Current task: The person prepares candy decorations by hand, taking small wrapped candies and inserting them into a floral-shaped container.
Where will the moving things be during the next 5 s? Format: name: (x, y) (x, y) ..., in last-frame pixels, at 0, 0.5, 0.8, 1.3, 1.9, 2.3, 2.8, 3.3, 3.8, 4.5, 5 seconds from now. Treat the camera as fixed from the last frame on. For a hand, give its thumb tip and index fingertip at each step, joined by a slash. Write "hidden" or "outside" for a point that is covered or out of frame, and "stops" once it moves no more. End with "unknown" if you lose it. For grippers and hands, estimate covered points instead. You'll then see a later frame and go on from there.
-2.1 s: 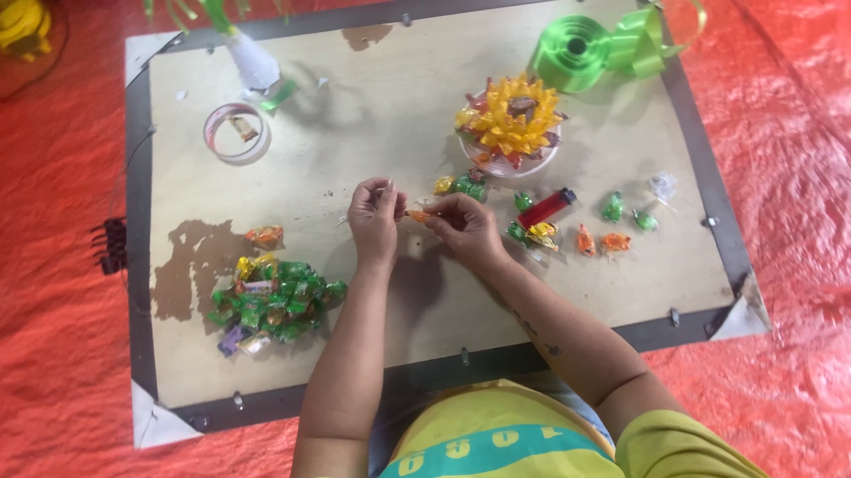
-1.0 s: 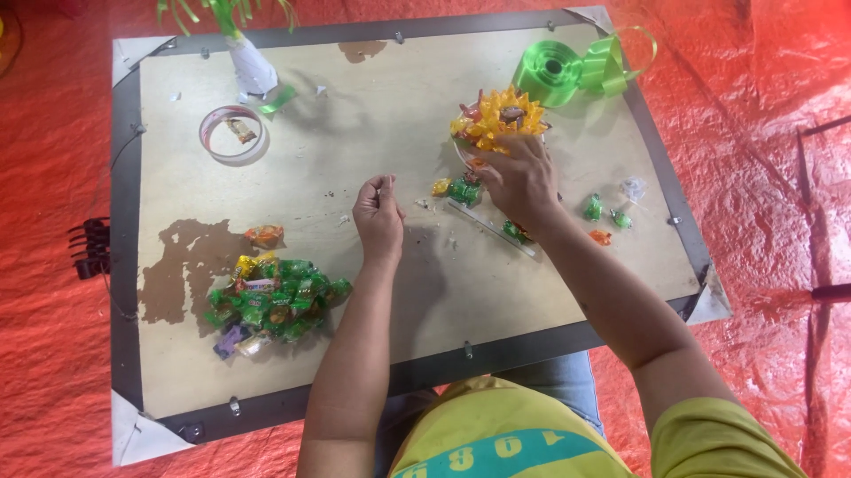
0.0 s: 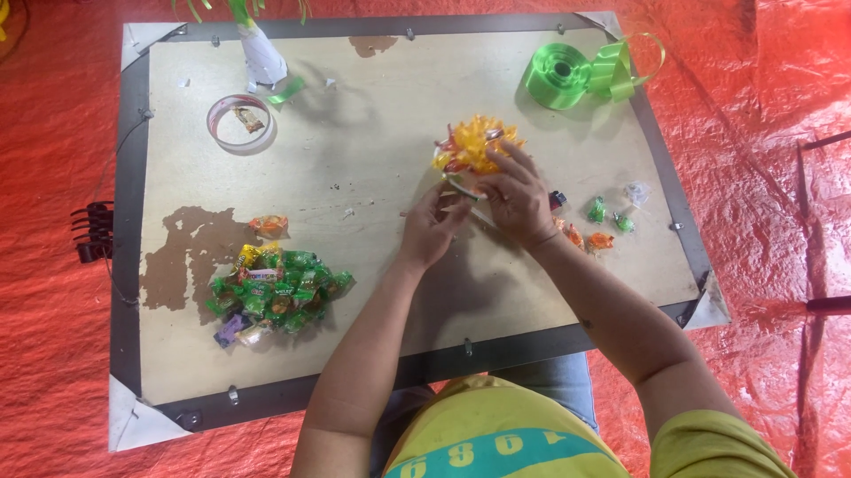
orange wrapped candy: hidden hidden (507, 187) (515, 208) (494, 207) (486, 215) (469, 248) (467, 251) (465, 253) (449, 224) (438, 204)
yellow candy flower in white bowl: (479, 153) (465, 167) (459, 157) (397, 143) (384, 140) (400, 129) stops
left hand: (475, 200)/(462, 179) (449, 197)/(443, 175) (442, 187)/(431, 167) (388, 186)/(372, 163) (387, 176)/(345, 164) (384, 180)/(381, 168) outside (498, 293)/(525, 321) (499, 291)/(525, 321) (459, 197)/(448, 182) (439, 188)/(433, 177)
right hand: (477, 184)/(480, 183) (487, 188)/(484, 189) (527, 169)/(516, 172) (512, 193)/(519, 190) (497, 199)/(504, 172) (487, 212)/(495, 187) (467, 235)/(472, 220) (469, 241)/(471, 229) (469, 243)/(469, 232) (449, 191)/(453, 182) (440, 185)/(434, 184)

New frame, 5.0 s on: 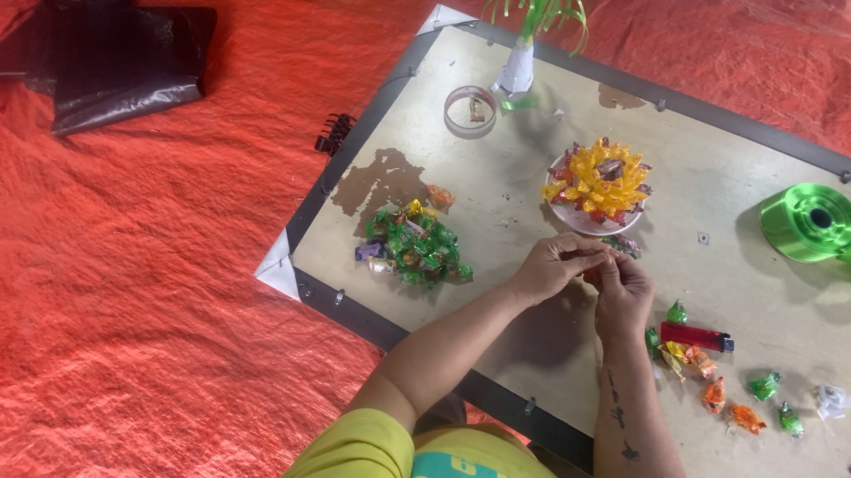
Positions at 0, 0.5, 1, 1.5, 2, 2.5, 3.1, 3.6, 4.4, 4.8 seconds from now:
orange wrapped candy: (594, 270) (592, 266) (590, 262) (600, 261) (597, 246) (592, 246) (585, 264) (584, 262) (586, 248) (584, 244)
left hand: (608, 256)/(609, 243) (611, 272)/(615, 253) (591, 253)/(598, 247) (596, 252)/(603, 258) (603, 255)/(605, 248) (593, 258)/(598, 246) (586, 269)/(598, 258) (584, 268)/(595, 260) (587, 258)/(594, 247) (583, 247)/(586, 242)
right hand: (607, 255)/(601, 250) (610, 254)/(609, 262) (616, 254)/(614, 246) (619, 255)/(609, 258) (621, 253)/(626, 246) (609, 255)/(607, 248) (597, 263)/(592, 257) (600, 267)/(599, 255) stops

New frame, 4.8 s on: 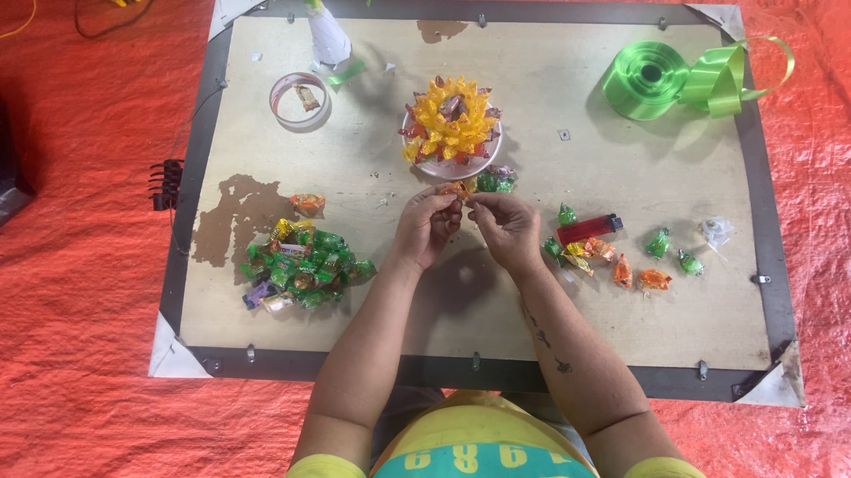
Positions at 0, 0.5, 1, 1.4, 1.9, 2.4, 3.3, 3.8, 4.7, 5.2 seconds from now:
orange wrapped candy: (453, 193) (464, 186) (478, 197) (478, 198) (473, 203) (466, 192) (465, 194) (483, 205) (478, 204) (469, 199)
left hand: (454, 196)/(456, 189) (453, 189)/(463, 178) (469, 194)/(471, 178) (468, 198)/(462, 191) (460, 195)/(458, 203) (436, 179)/(444, 179) (459, 192)/(455, 183) (477, 211)/(469, 206) (474, 206)/(477, 191) (460, 200)/(461, 187)
right hand: (478, 204)/(471, 193) (484, 193)/(486, 181) (483, 189)/(482, 185) (488, 190)/(487, 190) (486, 190)/(484, 198) (475, 195)/(482, 188) (477, 194)/(480, 182) (496, 194)/(486, 201) (491, 193)/(480, 199) (481, 195)/(473, 194)

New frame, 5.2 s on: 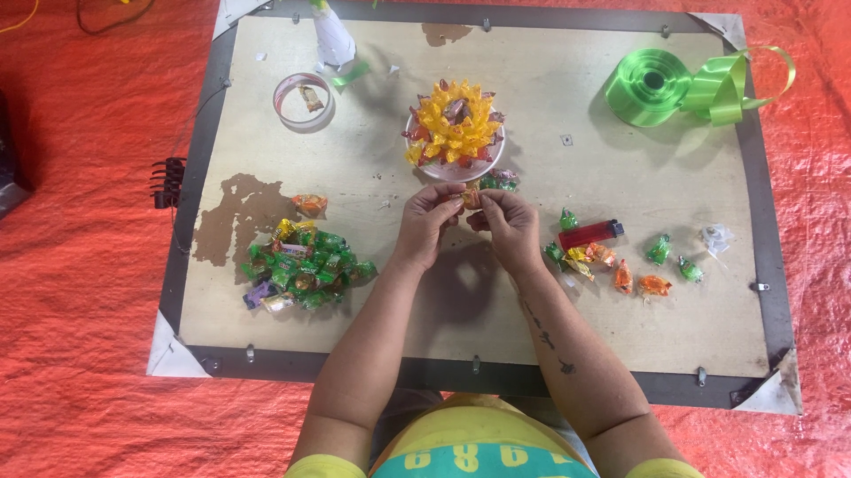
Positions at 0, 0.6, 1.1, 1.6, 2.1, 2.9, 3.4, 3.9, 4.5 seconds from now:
orange wrapped candy: (471, 199) (452, 205) (455, 209) (457, 212) (451, 206) (476, 216) (496, 215) (488, 204) (492, 202)
left hand: (463, 201)/(463, 188) (465, 209)/(462, 194) (463, 212)/(466, 195) (466, 216)/(468, 197) (466, 212)/(460, 192) (487, 216)/(484, 213) (504, 218)/(500, 218) (480, 202)/(489, 196) (486, 209)/(491, 188)
right hand: (484, 195)/(475, 195) (477, 201)/(475, 196) (478, 201)/(469, 197) (480, 209)/(473, 203) (483, 205)/(475, 201) (492, 190)/(483, 199) (519, 192)/(509, 207) (506, 185)/(495, 188) (499, 188)/(496, 187)

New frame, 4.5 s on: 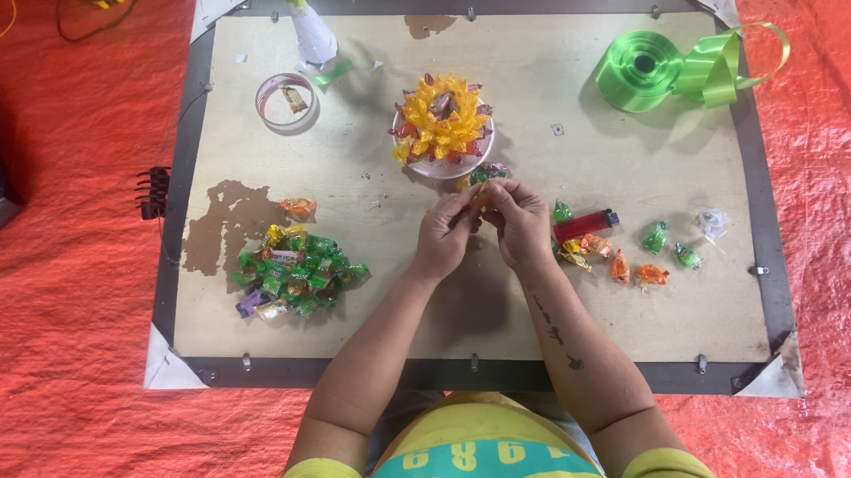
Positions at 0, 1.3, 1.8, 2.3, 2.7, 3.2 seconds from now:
left hand: (476, 206)/(481, 184) (472, 206)/(469, 198) (474, 207)/(473, 197) (494, 215)/(491, 200) (504, 224)/(502, 198) (468, 205)/(473, 188)
right hand: (488, 184)/(485, 182) (469, 200)/(471, 195) (487, 193)/(476, 203) (495, 186)/(482, 203) (500, 177)/(487, 216) (464, 193)/(465, 193)

